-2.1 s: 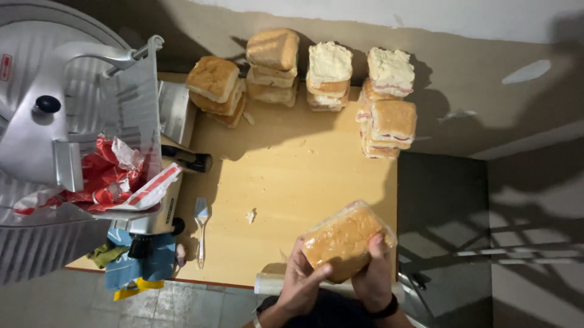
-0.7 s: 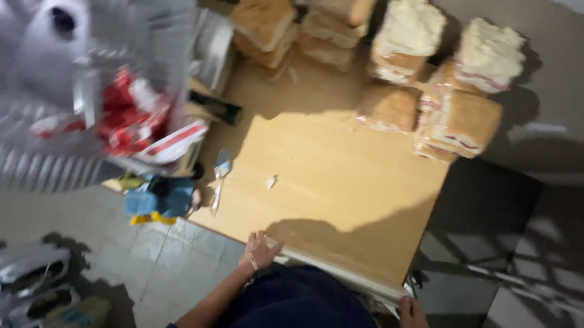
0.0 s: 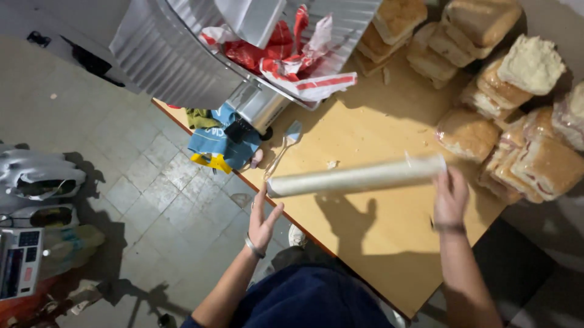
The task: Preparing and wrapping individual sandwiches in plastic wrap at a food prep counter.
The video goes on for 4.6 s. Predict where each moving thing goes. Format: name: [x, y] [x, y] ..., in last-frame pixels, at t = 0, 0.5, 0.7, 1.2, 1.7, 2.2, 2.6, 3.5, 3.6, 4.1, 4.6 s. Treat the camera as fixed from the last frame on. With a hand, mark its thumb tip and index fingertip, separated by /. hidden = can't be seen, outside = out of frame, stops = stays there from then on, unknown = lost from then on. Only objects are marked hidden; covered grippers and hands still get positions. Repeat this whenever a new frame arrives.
roll of plastic wrap: [356, 177] [328, 142] stops
cut bread half: [532, 64] [532, 64] [532, 64] [532, 64] [532, 64] [530, 59] [528, 61] [406, 180] [412, 178] [416, 182] [416, 182]
cut bread half: [576, 108] [576, 108] [576, 108] [576, 108] [576, 108] [580, 108] outside [455, 212] [449, 211] stops
left hand: [282, 207]/[267, 184] [290, 202]/[272, 187] [291, 202]/[273, 185] [291, 205]/[274, 188] [312, 199]/[290, 183] [538, 110]/[510, 69] [561, 85]/[522, 40] [430, 200]/[402, 166] [434, 198]/[406, 164] [386, 218]/[364, 180] [252, 232]/[248, 218]
right hand: [440, 174]/[440, 167] [384, 97]/[384, 93] [383, 96]/[382, 93] [389, 115]/[388, 110] [401, 150]/[404, 142] [576, 113]/outside outside [448, 208]/[497, 222] [439, 208]/[488, 222] [429, 216]/[454, 219] [296, 200]/[299, 196]

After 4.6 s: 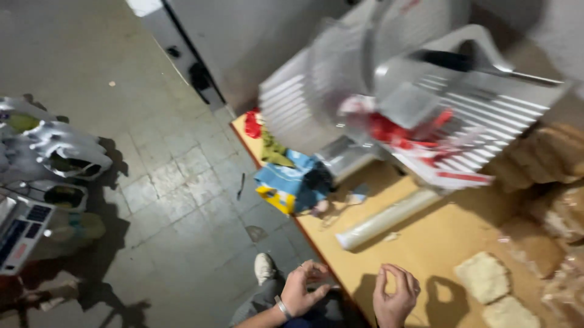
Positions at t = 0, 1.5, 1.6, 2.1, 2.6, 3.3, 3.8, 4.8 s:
yellow cheese slice: hidden [304, 108] [307, 111] [303, 96] [276, 86] [222, 104] [222, 107] [303, 92]
yellow cheese slice: hidden hidden hidden [273, 37] [273, 37] [295, 67] [277, 27] hidden
left hand: [326, 286]/[323, 269] [286, 105]/[286, 96] [290, 110]/[289, 104] [291, 102]/[293, 101] [269, 93]/[274, 85] [209, 107]/[216, 102] [211, 110]/[218, 106] [281, 97]/[289, 86]
right hand: [384, 268]/[390, 265] [284, 159]/[284, 156] [281, 161]/[282, 158] [277, 158]/[281, 156] [280, 103]/[283, 98] [325, 100]/[326, 94] [310, 74]/[311, 68] [248, 178]/[253, 176]

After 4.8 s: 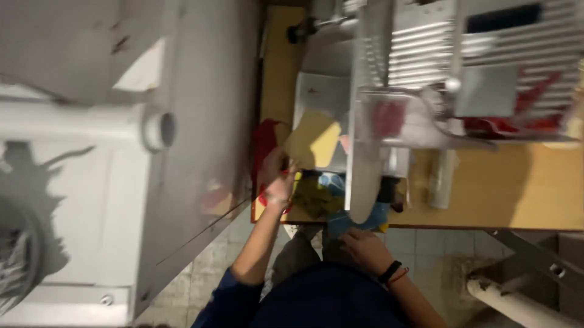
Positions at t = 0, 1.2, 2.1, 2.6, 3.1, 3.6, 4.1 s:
left hand: [300, 164]/[290, 147] [334, 221]/[334, 201] [368, 217]/[370, 207] [487, 180]/[481, 160] outside outside outside
right hand: [344, 246]/[343, 238] [432, 272]/[434, 260] [515, 190]/[514, 186] [522, 176]/[519, 175] [542, 137]/[540, 125] [553, 127]/[552, 109] outside

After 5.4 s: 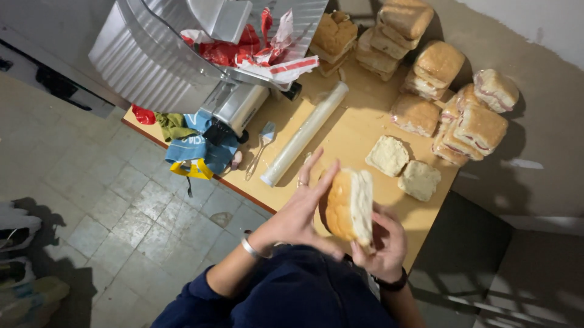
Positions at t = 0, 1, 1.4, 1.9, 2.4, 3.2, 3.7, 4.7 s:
unwrapped golden bread roll: [349, 208] [347, 207] [339, 216] [345, 212] [347, 215] [347, 218] [355, 215] [356, 209]
left hand: [334, 252]/[338, 168] [347, 230]/[343, 198] [338, 214]/[336, 193] [345, 214]/[345, 193] [348, 212]/[349, 190] [349, 210]/[349, 197] [355, 224]/[350, 190] [358, 217]/[361, 192]
right hand: [352, 243]/[375, 213] [350, 230]/[352, 217] [343, 224]/[352, 209] [345, 219]/[353, 206] [353, 213]/[358, 194] [354, 217]/[360, 201] [355, 229]/[366, 210] [361, 215]/[364, 201]

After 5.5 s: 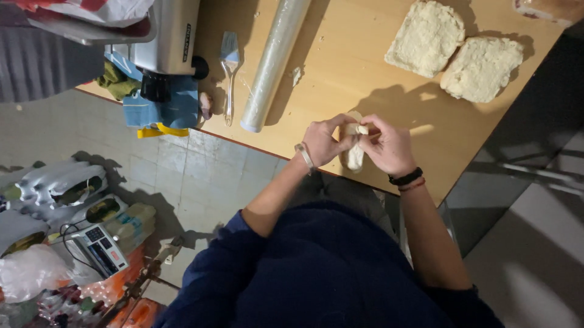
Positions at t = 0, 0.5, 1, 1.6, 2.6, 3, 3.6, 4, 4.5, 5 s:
unwrapped golden bread roll: [353, 143] [352, 143] [351, 139] [353, 136] [357, 134] [358, 134] [351, 139] [351, 137] [354, 129] [355, 130]
left hand: [357, 139]/[353, 122] [351, 139]/[350, 116] [354, 141]/[351, 113] [354, 154]/[349, 109] [357, 161]/[352, 107] [358, 158]/[353, 108] [350, 160]/[344, 106] [349, 154]/[337, 118] [358, 128]/[344, 117] [356, 126]/[343, 115]
right hand: [360, 137]/[361, 125] [360, 135]/[362, 123] [354, 143]/[358, 119] [357, 150]/[363, 128] [360, 160]/[367, 129] [361, 157]/[371, 128] [357, 168]/[369, 133] [355, 153]/[358, 137] [355, 128]/[365, 131] [361, 126]/[367, 128]

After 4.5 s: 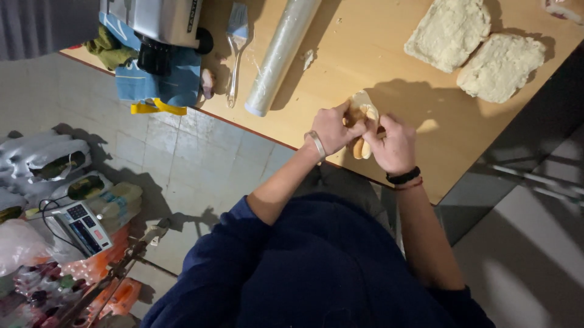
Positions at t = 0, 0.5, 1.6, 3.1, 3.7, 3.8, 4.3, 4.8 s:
unwrapped golden bread roll: [362, 124] [363, 125] [360, 125] [361, 114] [363, 115] [364, 115] [362, 140] [361, 132]
left hand: [366, 123]/[351, 110] [365, 121]/[351, 108] [362, 136]/[344, 102] [361, 148]/[344, 102] [363, 140]/[344, 100] [363, 141]/[345, 100] [357, 156]/[346, 115] [361, 126]/[359, 102]
right hand: [365, 123]/[375, 126] [370, 121]/[376, 123] [367, 135]/[369, 118] [362, 146]/[373, 119] [364, 141]/[374, 116] [365, 140]/[375, 115] [372, 133]/[368, 131] [364, 129]/[369, 102]

